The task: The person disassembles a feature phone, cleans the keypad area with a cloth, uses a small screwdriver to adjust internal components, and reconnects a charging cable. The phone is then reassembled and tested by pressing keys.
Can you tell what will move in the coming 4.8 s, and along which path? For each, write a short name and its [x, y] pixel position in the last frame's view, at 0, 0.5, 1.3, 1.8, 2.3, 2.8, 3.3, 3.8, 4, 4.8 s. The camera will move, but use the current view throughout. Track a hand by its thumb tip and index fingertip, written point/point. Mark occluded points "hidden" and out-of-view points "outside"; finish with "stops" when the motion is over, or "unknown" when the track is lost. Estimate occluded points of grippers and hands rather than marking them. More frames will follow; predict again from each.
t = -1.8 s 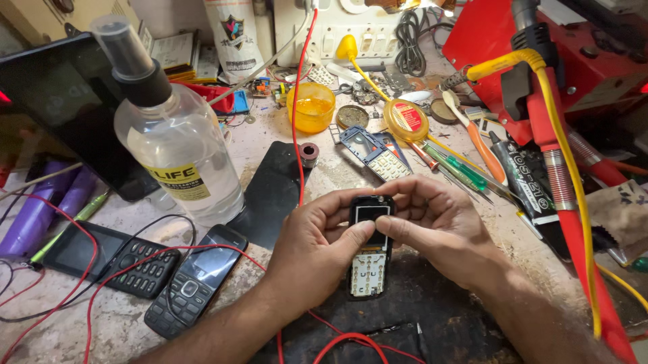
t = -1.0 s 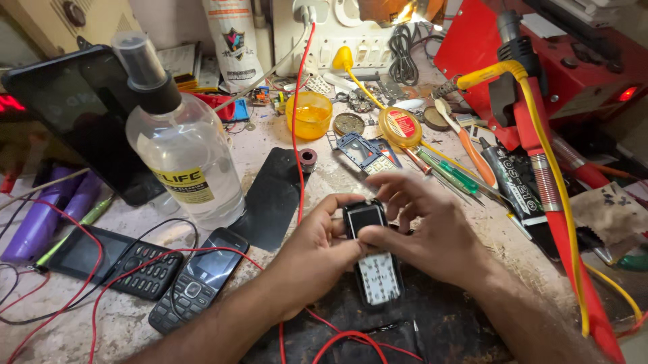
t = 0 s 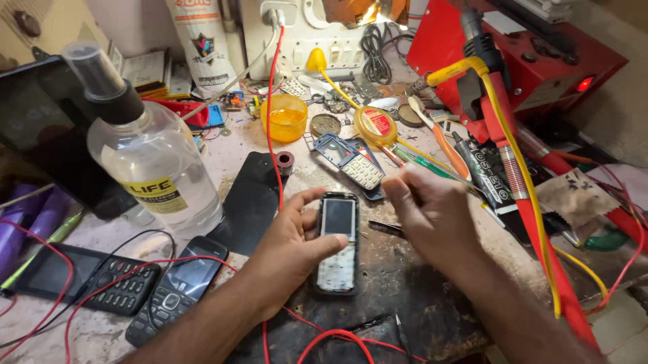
black feature phone body: [337, 244] [325, 232] [328, 237] [331, 240] [345, 245] [340, 246] [341, 249] [341, 252] [339, 251] [344, 247]
beige cleaning cloth: [575, 200] [577, 197] [437, 274] [401, 260] [391, 245] [357, 245] [355, 251] [350, 243] [349, 235] [358, 246]
left hand: [339, 241]/[327, 193] [333, 229]/[330, 192] [335, 233]/[336, 196] [334, 238]/[325, 180] [350, 250]/[347, 177] [345, 244]/[353, 191] [346, 242]/[361, 203] [334, 239]/[358, 202] [334, 239]/[357, 203] [329, 234]/[351, 204]
right hand: [391, 180]/[394, 191] [593, 168]/[595, 175] [472, 222]/[445, 218] [423, 239]/[417, 204] [405, 238]/[387, 233] [380, 260]/[355, 239] [373, 268]/[359, 239] [371, 259]/[351, 227] [369, 257]/[349, 229] [374, 271]/[348, 236]

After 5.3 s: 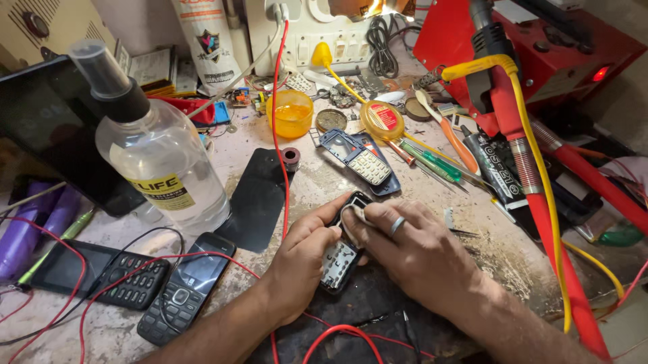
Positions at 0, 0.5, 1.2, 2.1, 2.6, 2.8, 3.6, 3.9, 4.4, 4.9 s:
black feature phone body: [346, 243] [345, 241] [341, 240] [344, 240] [340, 245] [345, 243] [342, 237] [344, 237] [351, 238] [331, 221]
beige cleaning cloth: [353, 219] [368, 222] [363, 214] [361, 235] [348, 219] [359, 221] [366, 221] [397, 216] [415, 175] hidden
left hand: [338, 234]/[361, 196] [335, 232]/[353, 197] [324, 218]/[349, 197] [341, 222]/[360, 187] [337, 226]/[359, 190] [334, 230]/[353, 198] [329, 227]/[349, 194] [333, 223]/[350, 193] [366, 252]/[362, 192] [330, 210]/[326, 176]
right hand: [370, 251]/[350, 215] [388, 255]/[369, 213] [384, 243]/[364, 198] [382, 261]/[360, 220] [369, 253]/[347, 214] [371, 257]/[353, 212] [389, 256]/[371, 213] [421, 238]/[402, 213] [388, 204]/[375, 207] [360, 170]/[369, 143]

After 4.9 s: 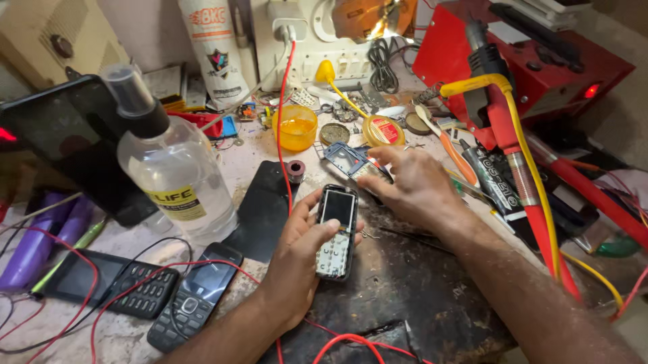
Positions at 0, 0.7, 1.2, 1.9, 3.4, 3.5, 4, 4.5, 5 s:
black feature phone body: [336, 233] [326, 221] [325, 217] [336, 215] [354, 218] [354, 220] [343, 222] [363, 221] [363, 224]
phone front cover with keypad: [353, 167] [379, 175] [357, 198] [343, 216] [359, 219] [359, 220] [346, 222] [363, 216] [365, 219]
left hand: [336, 221]/[332, 189] [300, 205]/[307, 172] [304, 201]/[309, 170] [334, 218]/[324, 174] [360, 241]/[350, 178] [364, 246]/[351, 180] [332, 211]/[341, 192] [327, 211]/[354, 195] [350, 228]/[356, 204]
right hand: [364, 182]/[373, 157] [387, 187]/[391, 171] [385, 205]/[363, 186] [347, 262]/[347, 210] [354, 269]/[371, 213] [356, 267]/[370, 216] [357, 272]/[362, 226] [394, 233]/[393, 209] [403, 223]/[387, 203]

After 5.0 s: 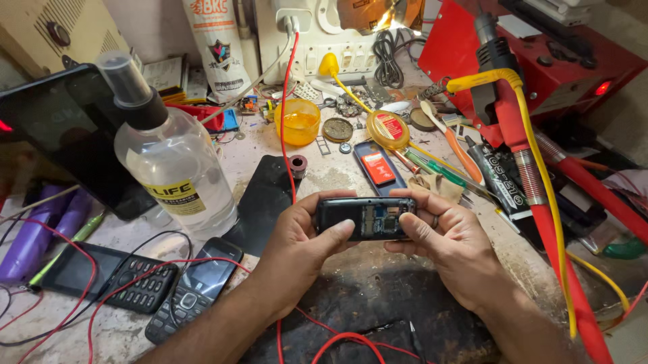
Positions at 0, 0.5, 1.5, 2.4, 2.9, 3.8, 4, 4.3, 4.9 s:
black feature phone body: [366, 218] [369, 227] [367, 235] [380, 216] [375, 225] [328, 199] [327, 206] [331, 205] [326, 195]
phone front cover with keypad: [368, 214] [369, 217] [367, 232] [380, 211] [375, 221] [328, 199] [327, 206] hidden hidden
left hand: [353, 223]/[359, 198] [362, 230]/[367, 216] [359, 245]/[368, 213] [357, 236]/[361, 210] [364, 237]/[366, 214] [333, 212]/[315, 189] [337, 218]/[320, 189] [327, 214]/[320, 183] [320, 201]/[318, 177]
right hand: [406, 217]/[390, 197] [401, 227]/[389, 211] [372, 242]/[378, 218] [406, 215]/[404, 193] [388, 236]/[386, 206] [441, 203]/[435, 189] [456, 180]/[448, 169] [393, 160]/[388, 149] [406, 178]/[409, 169]

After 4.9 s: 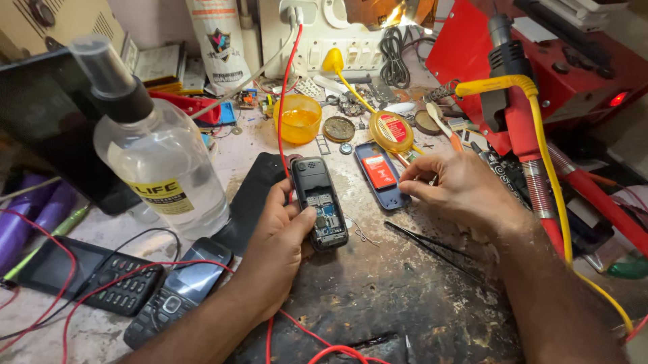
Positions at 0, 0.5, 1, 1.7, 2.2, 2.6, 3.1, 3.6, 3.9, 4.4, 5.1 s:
black feature phone body: [319, 203] [322, 215] [343, 240] [367, 265] [357, 261] [354, 257] [355, 257] [351, 255] stops
small light-green screwdriver: [427, 174] [427, 174] [423, 167] [439, 138] [438, 135] [447, 151] [426, 169] [422, 169] [419, 170] [411, 182] [404, 186]
left hand: [312, 210]/[311, 183] [348, 231]/[309, 174] [349, 266]/[341, 206] [364, 294]/[373, 216] [359, 286]/[363, 223] [361, 286]/[359, 223] [361, 285]/[355, 224] [357, 282]/[354, 231] [352, 278]/[351, 232] stops
right hand: [402, 188]/[405, 178] [449, 142]/[452, 135] [432, 177]/[430, 166] [439, 144]/[446, 140] [431, 142]/[483, 86] [431, 159]/[478, 112] [415, 177]/[450, 131] [412, 179]/[446, 131] [405, 189]/[442, 135] [394, 204]/[427, 142] [391, 210]/[418, 150]

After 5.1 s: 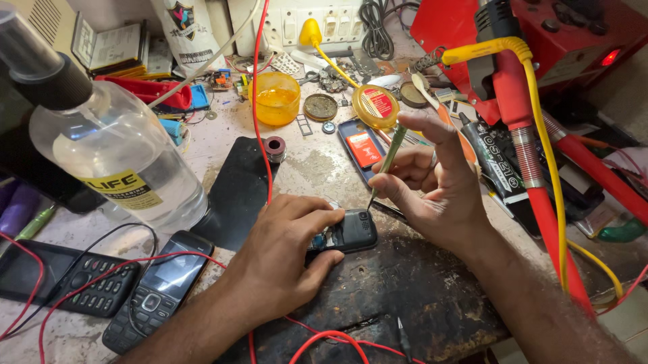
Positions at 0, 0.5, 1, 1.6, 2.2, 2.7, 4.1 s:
small light-green screwdriver: [388, 162] [387, 172] [396, 168] [390, 175] [392, 178] [387, 181] [434, 131]
left hand: [336, 260]/[338, 216] [336, 257]/[340, 214] [338, 257]/[342, 212] [336, 260]/[339, 216] [337, 262]/[343, 216] [337, 262]/[341, 217] [343, 265]/[338, 201]
right hand: [376, 188]/[403, 122] [387, 184]/[405, 143] [384, 190]/[417, 138] [381, 191]/[411, 145] [374, 199]/[416, 146] [381, 203]/[408, 155] [411, 148]/[467, 97]

